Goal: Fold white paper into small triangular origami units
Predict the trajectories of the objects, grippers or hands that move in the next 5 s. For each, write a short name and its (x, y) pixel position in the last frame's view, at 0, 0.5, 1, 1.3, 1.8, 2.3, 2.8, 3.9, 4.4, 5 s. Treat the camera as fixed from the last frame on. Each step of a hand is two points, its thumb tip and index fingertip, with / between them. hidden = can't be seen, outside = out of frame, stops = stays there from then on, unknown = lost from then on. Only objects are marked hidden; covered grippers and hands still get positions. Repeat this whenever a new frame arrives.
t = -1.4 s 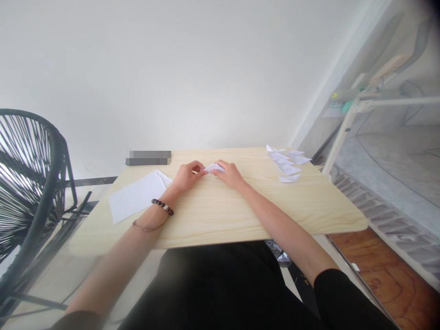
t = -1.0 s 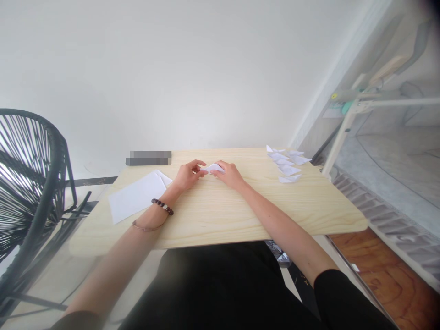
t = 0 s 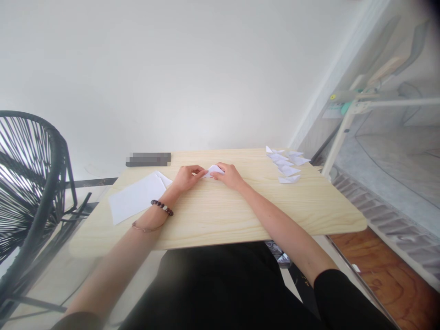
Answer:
folded white origami paper: (214, 171) (213, 169) (211, 166) (208, 164) (208, 166) (207, 169) (205, 173) (205, 173) (210, 168) (205, 166)
left hand: (207, 172)/(206, 175) (206, 173)/(207, 172) (204, 171)/(202, 169) (203, 169)/(201, 168) (203, 168)/(202, 170) (204, 170)/(203, 173) (207, 173)/(204, 176) (203, 166)/(206, 172) (202, 174)/(207, 166) (203, 168)/(204, 168)
right hand: (213, 175)/(214, 174) (213, 173)/(215, 173) (214, 169)/(213, 168) (217, 163)/(214, 168) (217, 164)/(213, 170) (215, 167)/(213, 172) (212, 171)/(212, 179) (214, 168)/(215, 175) (219, 163)/(221, 173) (213, 169)/(211, 170)

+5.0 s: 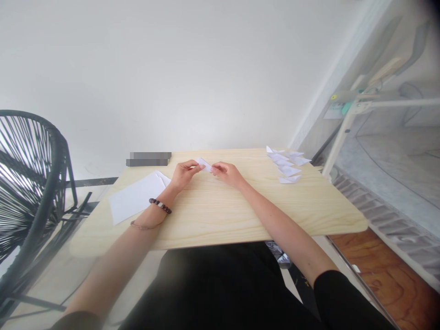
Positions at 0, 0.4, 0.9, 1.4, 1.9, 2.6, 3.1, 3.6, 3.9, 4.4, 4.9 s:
folded white origami paper: (205, 166) (206, 166) (209, 163) (209, 163) (209, 163) (208, 164) (209, 165) (210, 166) (210, 167) (208, 172) (206, 178)
left hand: (203, 167)/(204, 168) (200, 166)/(204, 160) (202, 165)/(200, 164) (202, 166)/(198, 167) (200, 164)/(198, 165) (201, 167)/(201, 166) (204, 172)/(204, 175) (206, 174)/(206, 177) stops
right hand: (213, 169)/(211, 170) (215, 166)/(215, 166) (219, 162)/(216, 167) (217, 165)/(215, 168) (218, 164)/(216, 166) (218, 165)/(215, 167) (219, 164)/(217, 168) (219, 164)/(219, 172) (218, 165)/(218, 172) (217, 167)/(219, 177) (213, 171)/(217, 180)

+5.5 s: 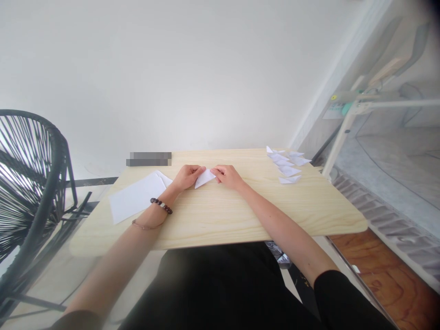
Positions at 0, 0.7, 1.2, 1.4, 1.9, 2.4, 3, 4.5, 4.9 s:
folded white origami paper: (205, 177) (211, 167) (211, 166) (210, 166) (209, 170) (209, 167) (208, 172) (212, 174) (210, 178)
left hand: (205, 168)/(202, 178) (206, 172)/(208, 176) (206, 173)/(207, 175) (206, 171)/(208, 175) (207, 174)/(207, 178) (206, 173)/(208, 178) (205, 170)/(205, 172) (208, 166)/(213, 174) (210, 170)/(211, 174)
right hand: (213, 171)/(218, 180) (219, 164)/(221, 174) (220, 162)/(222, 173) (220, 163)/(221, 173) (217, 166)/(217, 174) (218, 164)/(219, 174) (216, 168)/(217, 174) (212, 173)/(217, 177) (213, 176)/(216, 177)

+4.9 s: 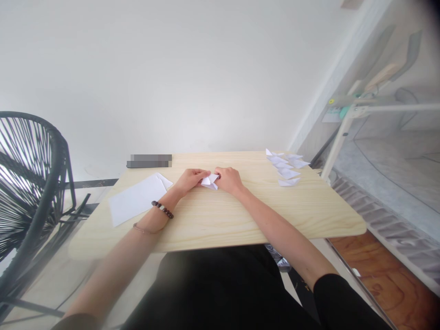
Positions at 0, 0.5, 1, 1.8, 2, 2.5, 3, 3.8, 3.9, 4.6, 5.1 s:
left hand: (210, 173)/(211, 177) (208, 171)/(209, 171) (207, 171)/(209, 171) (207, 173)/(209, 172) (208, 172)/(209, 173) (206, 169)/(211, 172) (206, 171)/(210, 174) (211, 182)/(211, 180) stops
right hand: (213, 178)/(216, 179) (216, 177)/(215, 182) (216, 175)/(219, 183) (213, 175)/(219, 183) (213, 175)/(219, 183) (215, 171)/(221, 180) (217, 169)/(221, 179) (215, 171)/(217, 177) stops

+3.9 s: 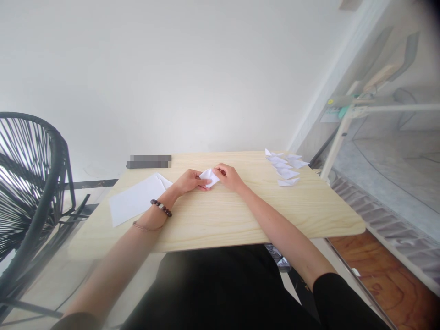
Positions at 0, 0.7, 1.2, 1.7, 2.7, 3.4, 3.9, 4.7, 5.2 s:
left hand: (211, 181)/(212, 181) (211, 181)/(211, 184) (211, 181)/(211, 185) (211, 178)/(212, 181) (205, 169)/(209, 173) (204, 170)/(207, 175) (206, 172)/(207, 166) (208, 181)/(209, 175) (208, 180)/(208, 175)

